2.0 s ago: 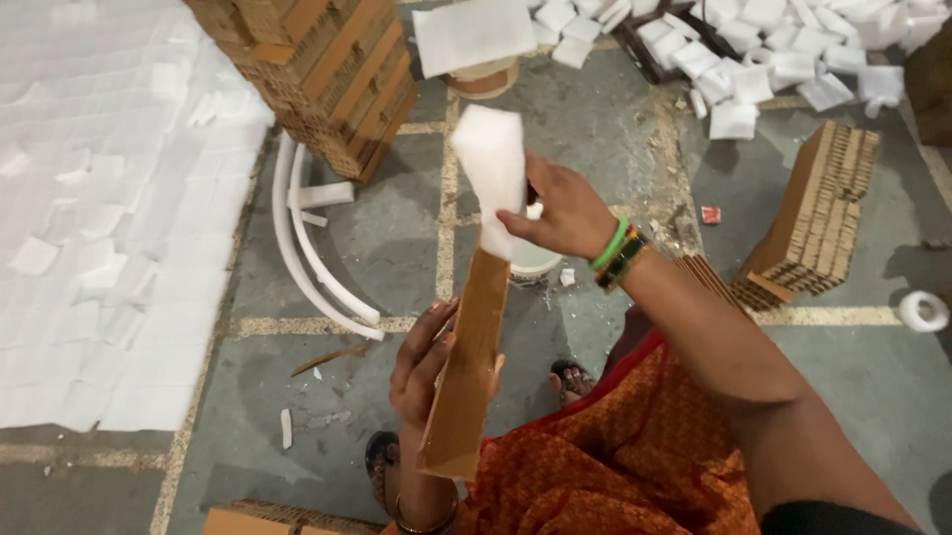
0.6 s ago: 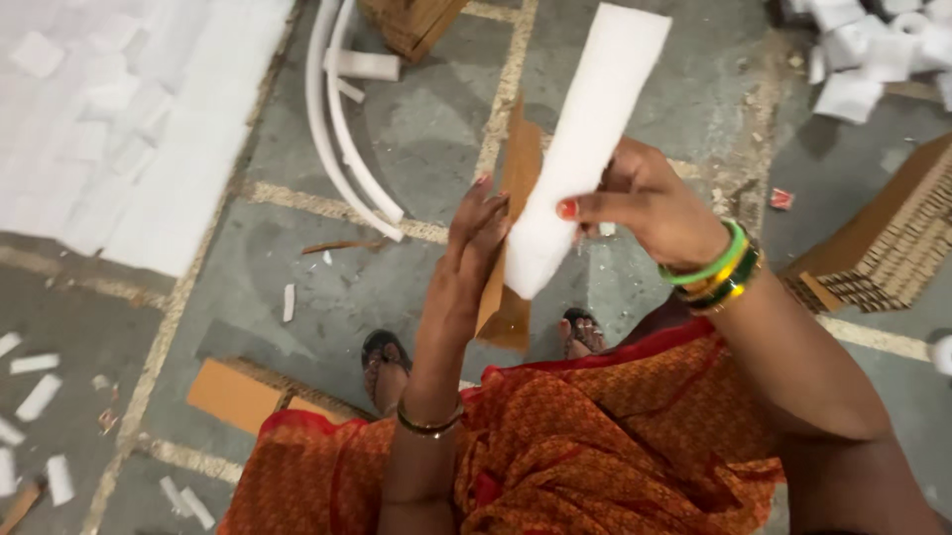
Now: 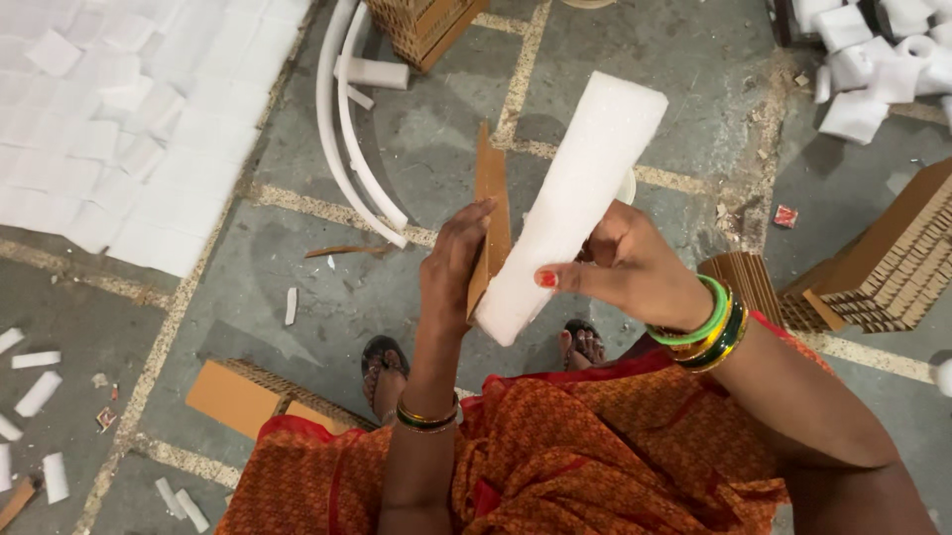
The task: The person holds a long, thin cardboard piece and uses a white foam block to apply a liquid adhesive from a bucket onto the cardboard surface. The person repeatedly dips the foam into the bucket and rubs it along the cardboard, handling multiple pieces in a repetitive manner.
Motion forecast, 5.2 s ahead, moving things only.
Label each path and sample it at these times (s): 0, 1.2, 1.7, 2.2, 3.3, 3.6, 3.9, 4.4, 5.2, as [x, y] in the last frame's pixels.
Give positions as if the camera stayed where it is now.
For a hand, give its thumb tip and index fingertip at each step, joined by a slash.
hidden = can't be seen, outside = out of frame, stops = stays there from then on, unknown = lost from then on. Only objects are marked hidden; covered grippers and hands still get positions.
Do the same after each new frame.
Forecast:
white foam block: [573, 201] [605, 331] [589, 353] [618, 262] [590, 272] [581, 327] [597, 259] [670, 144] [743, 35]
long brown cardboard angle strip: [489, 223] [566, 238] [567, 239] [537, 259] [501, 230] [546, 228] [477, 239] [436, 220] [445, 242]
left hand: [503, 252]/[486, 218] [555, 292]/[533, 198] [554, 292]/[534, 218] [578, 287]/[564, 240] [510, 261]/[457, 193] [535, 262]/[511, 209] [511, 262]/[439, 187] [436, 265]/[366, 218] [457, 292]/[396, 219]
right hand: [546, 279]/[535, 248] [568, 329]/[560, 290] [551, 323]/[550, 299] [602, 233]/[617, 195] [571, 253]/[561, 218] [541, 306]/[533, 278] [568, 260]/[565, 234] [620, 134]/[625, 117] [701, 66]/[727, 45]

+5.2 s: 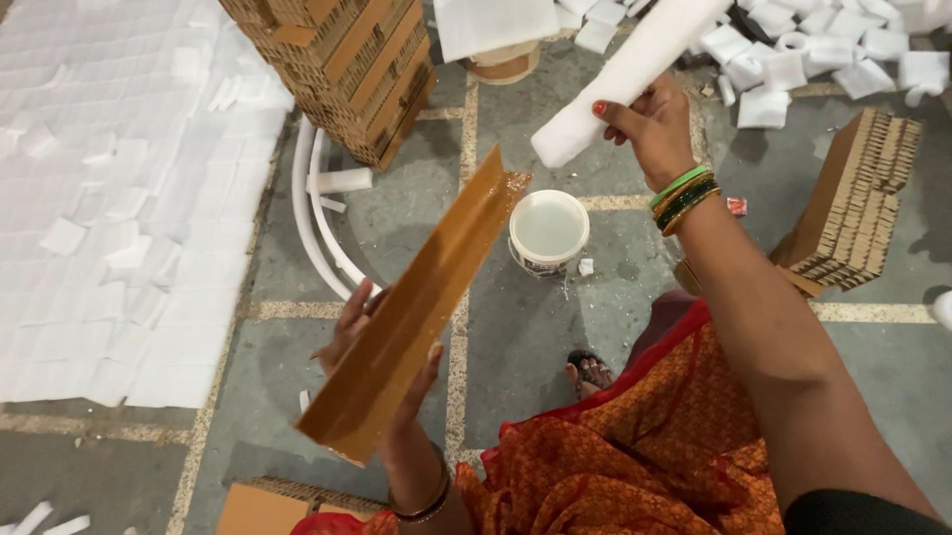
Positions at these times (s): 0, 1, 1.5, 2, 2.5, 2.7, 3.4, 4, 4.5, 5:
white foam block: [625, 77] [500, 203] [547, 158] [532, 169] [616, 157] [621, 200] [603, 217] [522, 208] stops
long brown cardboard angle strip: [419, 305] [482, 333] [420, 283] [425, 287] [404, 298] [418, 318] [417, 338] stops
left hand: [441, 347]/[373, 296] [512, 319]/[477, 283] [446, 300]/[400, 283] [462, 309]/[415, 297] [439, 314]/[395, 305] [450, 333]/[418, 311] [448, 362]/[416, 337] [446, 359]/[422, 334] [449, 359]/[421, 334] [455, 346]/[416, 321]
right hand: [600, 108]/[616, 87] [506, 237]/[494, 217] [535, 194]/[535, 168] [523, 196]/[518, 188] [595, 198]/[605, 176] [605, 224]/[617, 211] [585, 237]/[600, 213] [600, 218]/[626, 185] [566, 218]/[551, 203] [553, 193]/[545, 173]

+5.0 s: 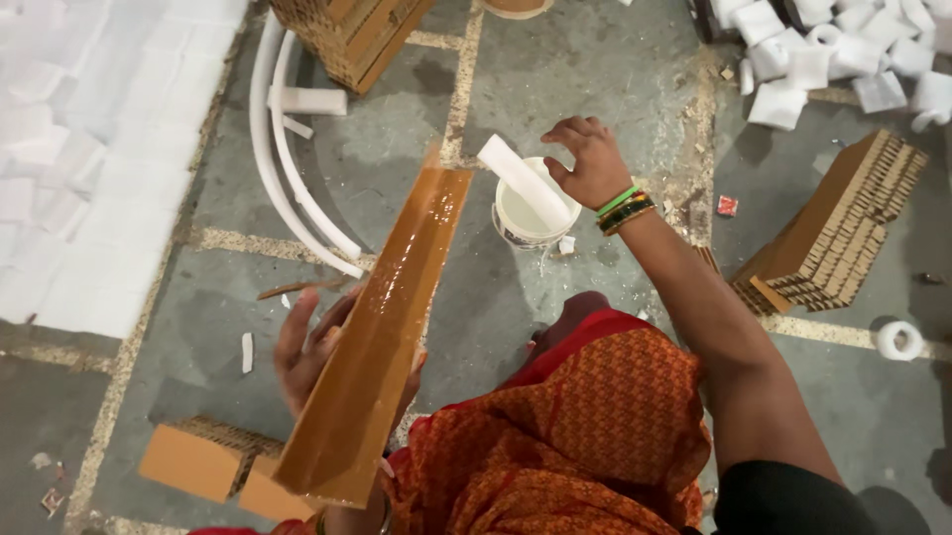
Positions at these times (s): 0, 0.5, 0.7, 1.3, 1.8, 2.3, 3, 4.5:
long brown cardboard angle strip: [384, 334] [393, 337] [389, 334] [392, 317] [423, 268] [453, 250] [450, 261] [428, 240]
left hand: [422, 338]/[381, 312] [430, 354]/[395, 330] [428, 360]/[328, 290] [434, 349]/[381, 287] [437, 296]/[409, 243] [452, 273]/[431, 222] [400, 280]/[377, 233] [356, 283]/[376, 213]
right hand: [549, 163]/[544, 139] [515, 244]/[502, 209] [507, 304]/[468, 226] [480, 327]/[447, 253] [493, 310]/[483, 248] [506, 298]/[499, 247] [509, 305]/[498, 254] [474, 292]/[472, 245]

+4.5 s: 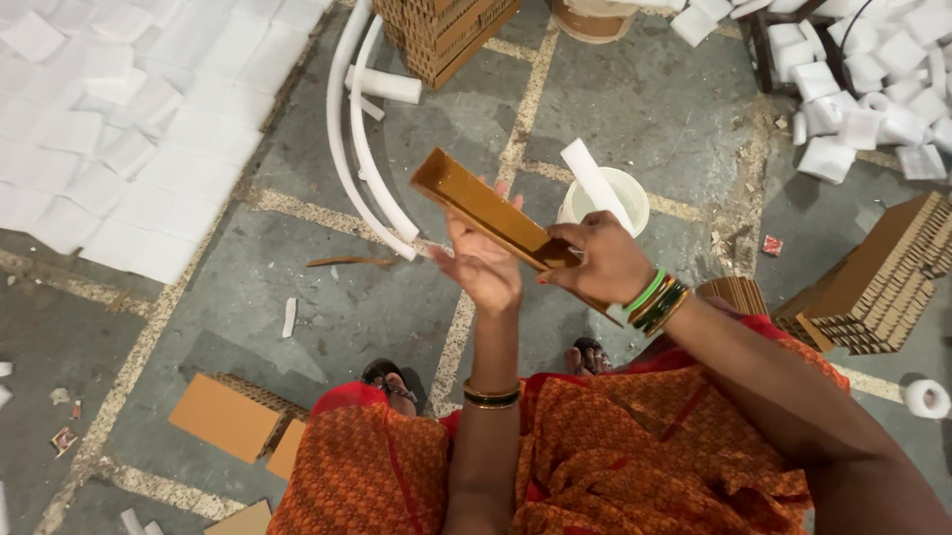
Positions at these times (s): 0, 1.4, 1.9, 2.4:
long brown cardboard angle strip: [506, 226] [466, 225] [454, 226] [409, 186]
left hand: [433, 255]/[458, 193] [510, 258]/[500, 220] [478, 244]/[466, 207] [488, 269]/[476, 209]
right hand: [543, 283]/[546, 238] [550, 300]/[546, 258] [554, 311]/[544, 229] [532, 295]/[526, 250]

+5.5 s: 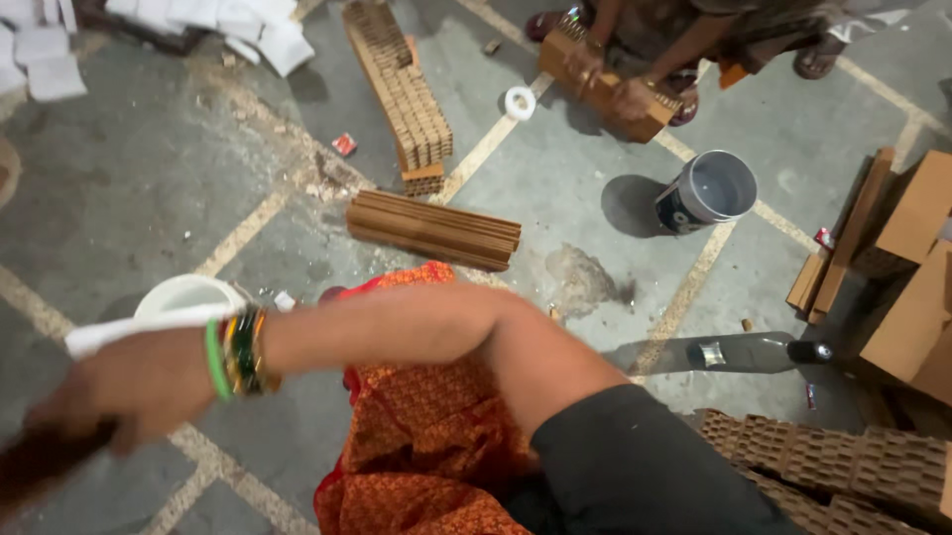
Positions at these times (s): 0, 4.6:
long brown cardboard angle strip: [45, 461] [599, 195]
right hand: [116, 454]/[71, 450] [484, 266]/[470, 251]

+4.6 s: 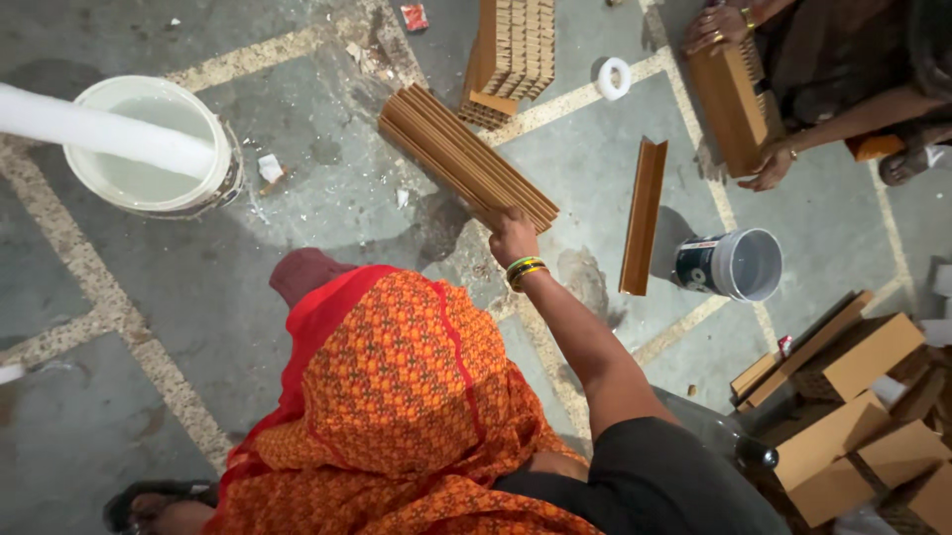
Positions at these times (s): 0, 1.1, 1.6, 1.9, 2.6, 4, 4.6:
long brown cardboard angle strip: hidden hidden [450, 174] [447, 173] [46, 59] outside outside
right hand: [494, 227]/[487, 205] [484, 210]/[484, 203] [448, 199]/[478, 204] [476, 191]/[483, 191] [332, 129]/[325, 136] [211, 427]/[85, 420] [204, 426]/[125, 396]

